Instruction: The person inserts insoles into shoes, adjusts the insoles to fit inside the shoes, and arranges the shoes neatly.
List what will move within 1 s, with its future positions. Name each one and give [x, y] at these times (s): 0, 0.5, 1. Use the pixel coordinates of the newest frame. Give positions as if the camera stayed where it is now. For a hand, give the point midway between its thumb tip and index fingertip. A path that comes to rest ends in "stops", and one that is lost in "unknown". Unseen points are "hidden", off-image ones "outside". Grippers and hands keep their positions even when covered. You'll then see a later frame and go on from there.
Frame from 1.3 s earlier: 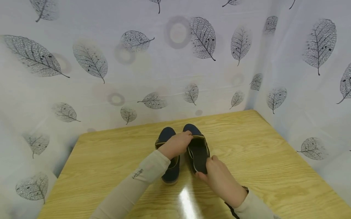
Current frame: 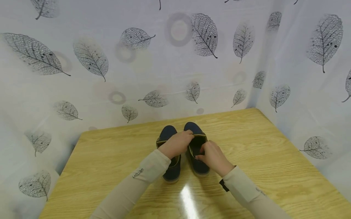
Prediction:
right hand: [198, 158] [204, 154] [202, 152]

